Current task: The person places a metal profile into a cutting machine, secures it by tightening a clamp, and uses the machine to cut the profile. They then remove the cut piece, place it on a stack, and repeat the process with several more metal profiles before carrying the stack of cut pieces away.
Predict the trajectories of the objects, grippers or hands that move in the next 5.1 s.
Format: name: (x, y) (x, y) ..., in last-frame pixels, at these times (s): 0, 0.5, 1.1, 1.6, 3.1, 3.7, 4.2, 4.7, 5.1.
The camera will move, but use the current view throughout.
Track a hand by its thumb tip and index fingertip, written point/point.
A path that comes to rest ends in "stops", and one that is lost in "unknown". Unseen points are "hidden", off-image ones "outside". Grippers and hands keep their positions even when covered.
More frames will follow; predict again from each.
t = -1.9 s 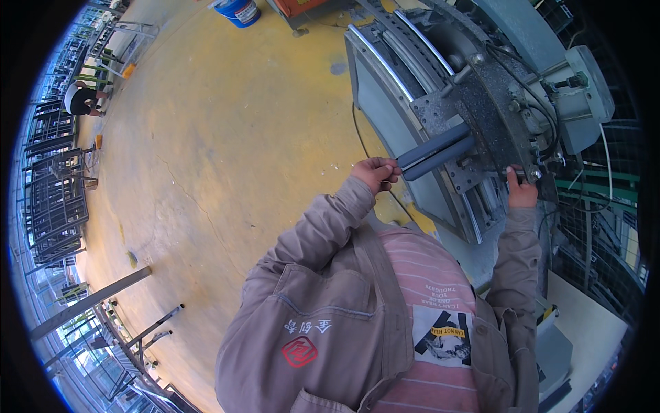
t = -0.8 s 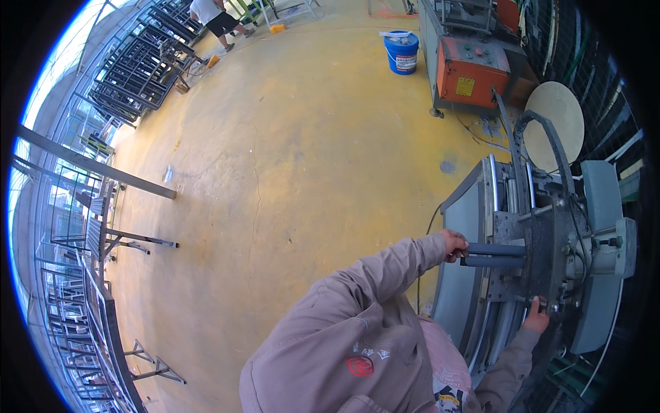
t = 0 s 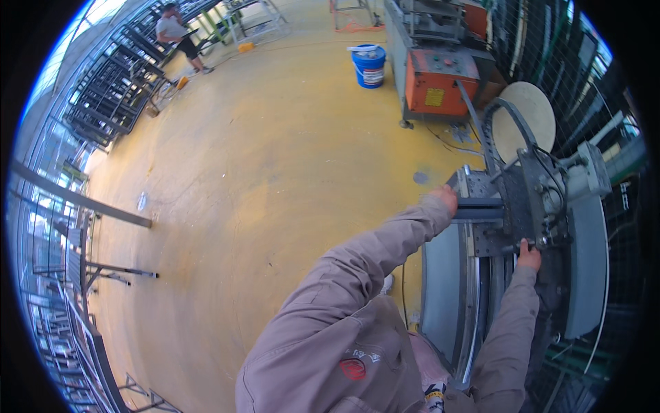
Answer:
pair of dark gray metal profiles: (478, 210) (448, 242) (435, 283) (436, 292) (444, 307) (411, 329) (376, 396) outside outside
cutting machine's sliding clamp carriage: (521, 204) (509, 237) (504, 286) (504, 298) (501, 332) stops
left hand: (438, 204)/(437, 198) (405, 229)/(404, 235) (394, 263)/(390, 267) (392, 289)/(391, 290) (414, 302)/(420, 289) (380, 330)/(419, 316) (362, 354)/(402, 366) (346, 384)/(370, 410) outside
right hand: (515, 238)/(519, 242) (498, 273)/(501, 275) (486, 316)/(489, 316) (486, 327)/(489, 327) (442, 298)/(438, 306) (358, 311)/(388, 334) outside outside outside

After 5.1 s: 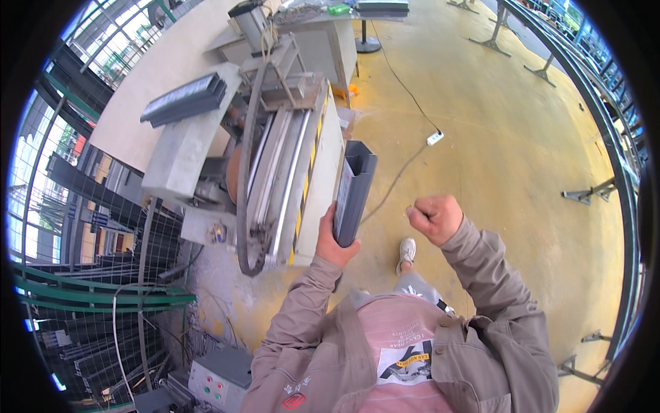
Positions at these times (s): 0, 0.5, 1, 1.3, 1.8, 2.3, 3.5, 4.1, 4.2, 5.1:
pair of dark gray metal profiles: (353, 196) (321, 145) (203, 76) (203, 104) (193, 121) (385, 9) hidden hidden hidden hidden
stack of dark gray metal profiles: (186, 100) (186, 100) (186, 100) (212, 99) (204, 101) outside (471, 28) outside outside outside
left hand: (349, 239)/(325, 202) (342, 167)/(328, 149) (191, 115)/(194, 119) (214, 151)/(224, 159) (215, 126)/(219, 137) (387, 51)/(355, 52) (455, 42)/(453, 49) outside outside outside
right hand: (405, 208)/(416, 212) (364, 214)/(354, 159) (258, 100)/(232, 72) (230, 117)/(218, 96) (216, 144)/(205, 116) (418, 79)/(422, 33) (470, 26)/(467, 35) outside outside outside

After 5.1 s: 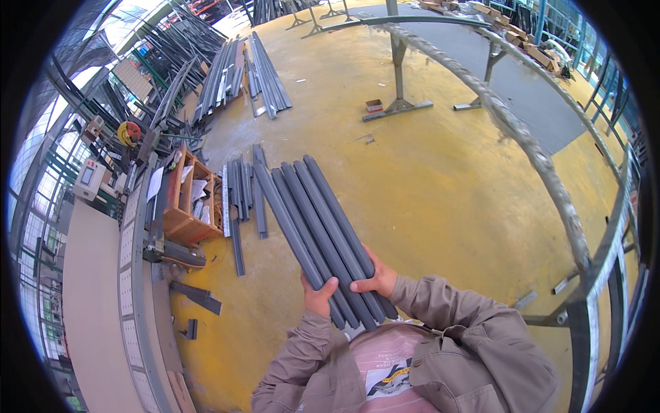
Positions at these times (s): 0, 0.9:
stack of dark gray metal profiles: (320, 240) (245, 80)
left hand: (324, 279)/(303, 263) (245, 92)/(238, 94)
right hand: (342, 285)/(349, 238) (255, 85)/(263, 79)

